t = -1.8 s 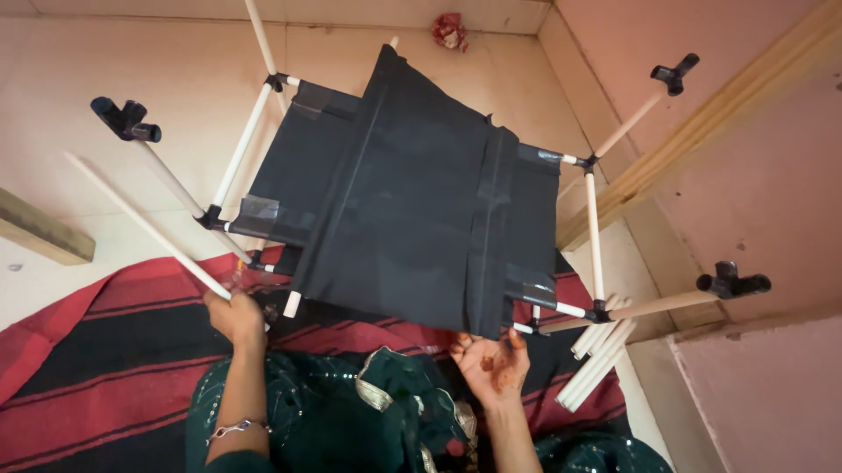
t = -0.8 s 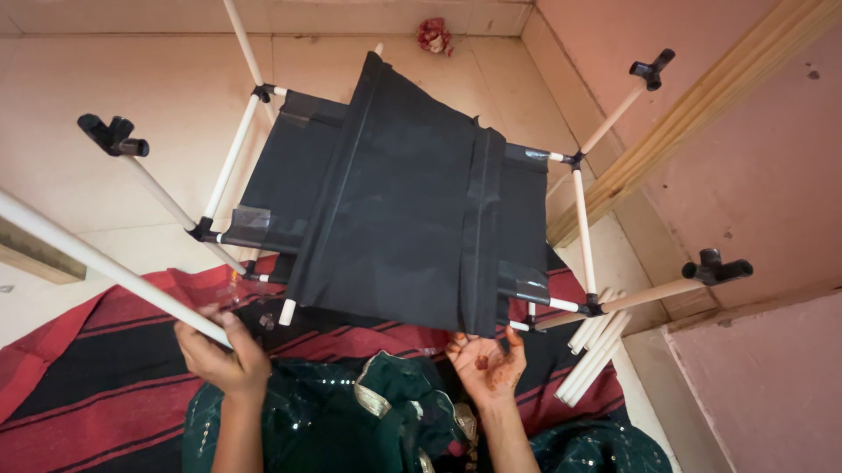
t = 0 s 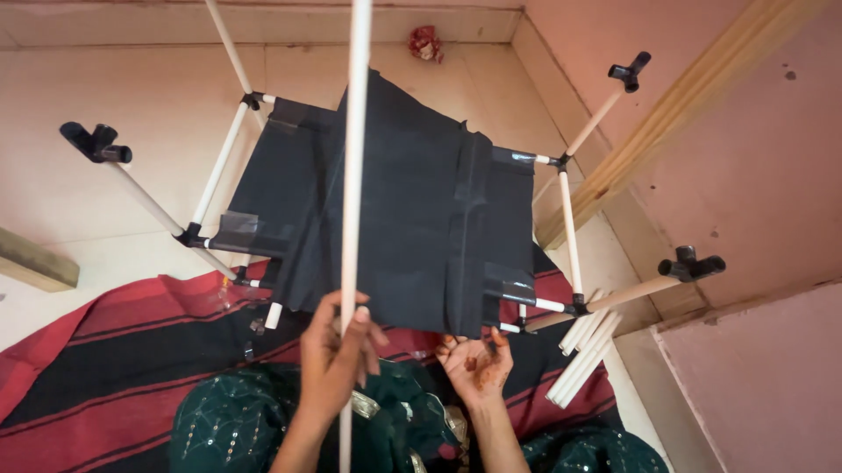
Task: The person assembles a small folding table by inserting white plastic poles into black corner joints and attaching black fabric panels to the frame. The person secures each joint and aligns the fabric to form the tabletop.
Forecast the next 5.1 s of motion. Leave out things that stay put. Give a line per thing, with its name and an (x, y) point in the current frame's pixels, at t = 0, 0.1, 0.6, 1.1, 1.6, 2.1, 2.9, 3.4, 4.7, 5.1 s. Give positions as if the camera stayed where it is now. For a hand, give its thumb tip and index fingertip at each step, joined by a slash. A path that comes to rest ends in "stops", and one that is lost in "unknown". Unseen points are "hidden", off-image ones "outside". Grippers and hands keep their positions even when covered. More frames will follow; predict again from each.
long white plastic pole: (351, 223) (379, 228) (443, 290) (432, 316) (420, 338) (405, 356) (382, 335) (388, 325) (264, 176) (404, 353)
left hand: (360, 313)/(367, 299) (386, 325)/(392, 314) (414, 326)/(441, 327) (414, 349)/(433, 331) (407, 362)/(427, 373) (405, 363)/(424, 357) (393, 330)/(403, 311) (392, 282)/(426, 292) (257, 192)/(307, 177) (458, 358)/(476, 320)
right hand: (497, 329)/(460, 320) (501, 329)/(466, 315) (508, 325)/(473, 303) (506, 325)/(470, 301) (512, 325)/(471, 303) (492, 329)/(458, 314) (488, 327)/(464, 316) (488, 326)/(466, 317) (490, 323)/(461, 304) (490, 325)/(466, 306)

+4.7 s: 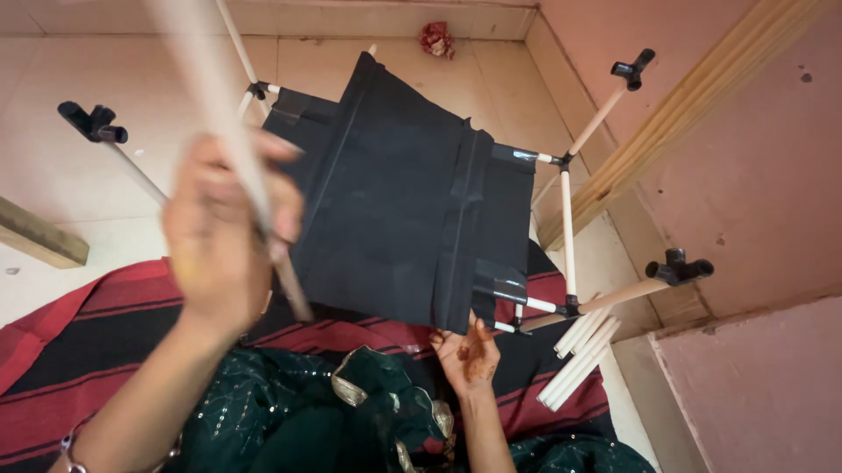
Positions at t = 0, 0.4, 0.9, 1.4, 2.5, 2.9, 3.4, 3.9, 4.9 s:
long white plastic pole: (239, 158) (386, 343) (378, 386) (387, 406) (400, 398) stops
left hand: (229, 172)/(285, 162) (439, 350)/(459, 313) (392, 391)/(401, 352) (385, 421)/(395, 404) (398, 408)/(405, 415) (415, 392)/(414, 404) (419, 379)/(418, 390) (424, 374)/(423, 383) (427, 369)/(425, 381)
right hand: (483, 320)/(455, 300) (485, 322)/(462, 303) (471, 320)/(457, 310) (462, 318)/(451, 308) (458, 321)/(440, 308) (455, 324)/(438, 318) (456, 325)/(436, 322) (450, 327)/(435, 326) (447, 329)/(430, 323)

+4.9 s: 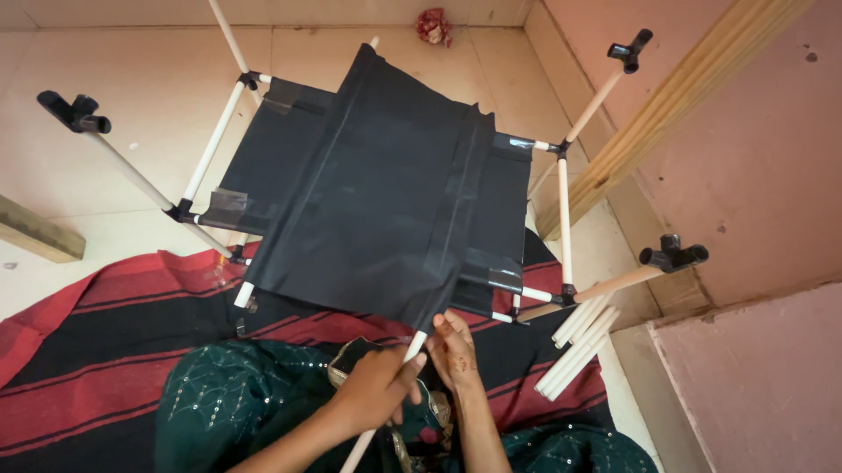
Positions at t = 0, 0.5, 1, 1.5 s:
left hand: (420, 356)/(418, 369) (414, 375)/(406, 390) (420, 363)/(415, 378) (421, 352)/(415, 370)
right hand: (441, 317)/(424, 311) (434, 317)/(418, 310) (430, 323)/(415, 317) (426, 319)/(408, 319)

